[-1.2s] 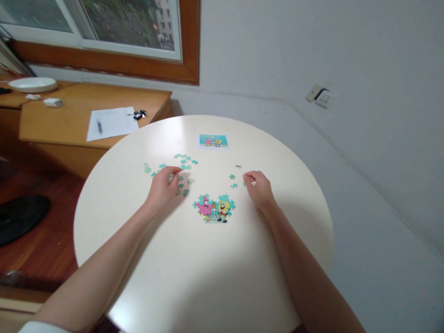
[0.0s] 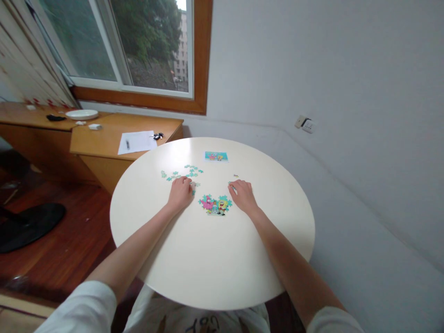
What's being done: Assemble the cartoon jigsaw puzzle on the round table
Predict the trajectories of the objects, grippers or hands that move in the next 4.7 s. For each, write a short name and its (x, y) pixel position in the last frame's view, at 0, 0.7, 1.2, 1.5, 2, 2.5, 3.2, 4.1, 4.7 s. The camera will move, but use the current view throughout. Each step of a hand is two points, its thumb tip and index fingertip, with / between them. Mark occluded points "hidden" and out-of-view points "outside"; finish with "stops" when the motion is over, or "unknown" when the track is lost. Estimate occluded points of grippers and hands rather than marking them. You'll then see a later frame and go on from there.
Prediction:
left hand: (188, 186)/(191, 184) (190, 191)/(194, 188) (191, 193)/(198, 190) (199, 195)/(204, 195) (196, 200)/(207, 198) stops

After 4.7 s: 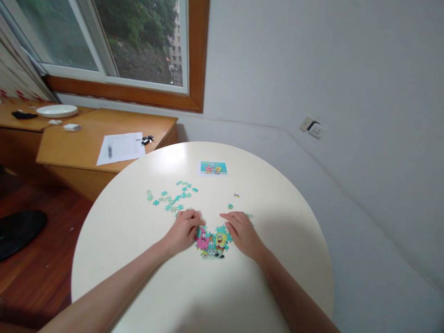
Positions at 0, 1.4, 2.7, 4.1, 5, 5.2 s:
left hand: (191, 226)/(205, 227) (149, 193)/(150, 189) (152, 197)/(152, 194) (155, 198)/(156, 193) stops
right hand: (227, 223)/(219, 217) (228, 223)/(221, 218) (239, 217)/(236, 212) (239, 216)/(239, 216) stops

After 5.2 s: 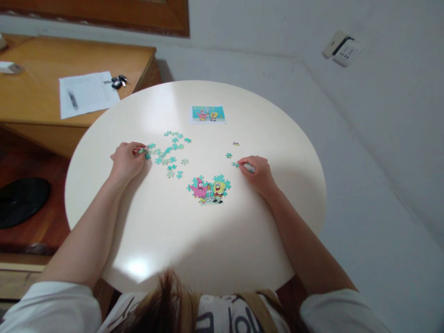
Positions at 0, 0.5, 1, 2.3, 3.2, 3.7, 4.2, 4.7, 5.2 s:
right hand: (240, 166)/(236, 165) (256, 158)/(252, 156) (242, 165)/(243, 162) (260, 160)/(257, 159) (249, 165)/(251, 165) (250, 166)/(252, 165) (250, 164)/(248, 162) (259, 160)/(257, 158) (255, 159)/(257, 157)

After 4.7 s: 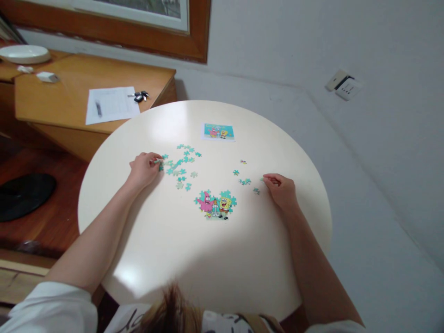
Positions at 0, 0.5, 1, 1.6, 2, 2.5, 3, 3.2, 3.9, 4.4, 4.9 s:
pale green jigsaw piece: hidden hidden hidden (156, 160) (153, 154) (167, 162) (200, 169) (210, 170) (209, 180) (212, 180) (215, 179)
left hand: (156, 164)/(162, 160) (152, 164)/(158, 158) (157, 163)/(156, 162) (157, 163)/(154, 161) (153, 155)/(150, 154) (169, 162)/(165, 161) (200, 173)/(199, 175) (208, 175)/(206, 176) (209, 184)/(209, 182) (211, 184)/(213, 175) (213, 185)/(216, 177)
right hand: (265, 179)/(262, 177) (261, 178)/(263, 176) (261, 178)/(261, 177) (262, 179)/(261, 178) (262, 179)/(260, 178) (262, 179)/(260, 178) (258, 176)/(253, 174) (237, 183)/(230, 182) (212, 185)/(207, 183) (215, 184)/(211, 181) (216, 182)/(215, 183)

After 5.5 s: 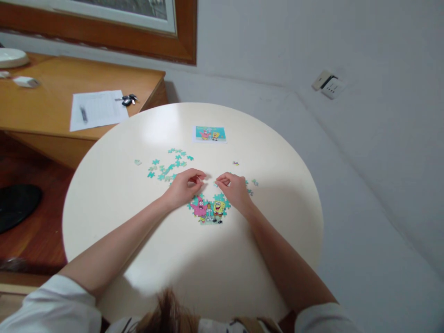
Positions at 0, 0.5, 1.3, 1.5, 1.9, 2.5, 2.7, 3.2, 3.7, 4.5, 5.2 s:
teal and pink jigsaw piece: (250, 192) (250, 192) (249, 191) (249, 188) (249, 188) (209, 194) (208, 194) (207, 195) stops
left hand: (201, 183)/(204, 180) (202, 183)/(204, 182) (197, 187)/(197, 187) (199, 197)/(194, 195) (196, 203)/(191, 198) stops
right hand: (217, 182)/(216, 183) (216, 181)/(217, 178) (249, 193)/(252, 192) (250, 190)/(251, 189) (250, 190)/(251, 189) (209, 193)/(208, 194) (209, 192)/(208, 194) (208, 193)/(207, 194) (208, 195)/(206, 198) stops

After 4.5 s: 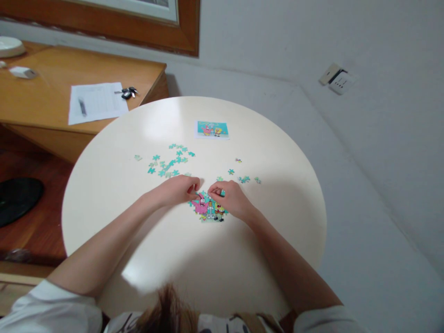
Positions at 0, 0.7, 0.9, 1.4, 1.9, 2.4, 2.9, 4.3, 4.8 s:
left hand: (197, 197)/(193, 194) (197, 197)/(193, 195) (197, 197)/(193, 195) (197, 197)/(193, 195) (198, 198)/(193, 195) (197, 196)/(193, 196) (197, 196)/(194, 196) (196, 193)/(209, 197) (198, 195)/(209, 201)
right hand: (210, 194)/(208, 198) (211, 194)/(208, 198) (210, 194)/(208, 198) (210, 194)/(206, 195) (212, 190)/(208, 191) (210, 194)/(207, 197) (210, 195)/(207, 198) (232, 174)/(232, 179) (234, 174)/(233, 178)

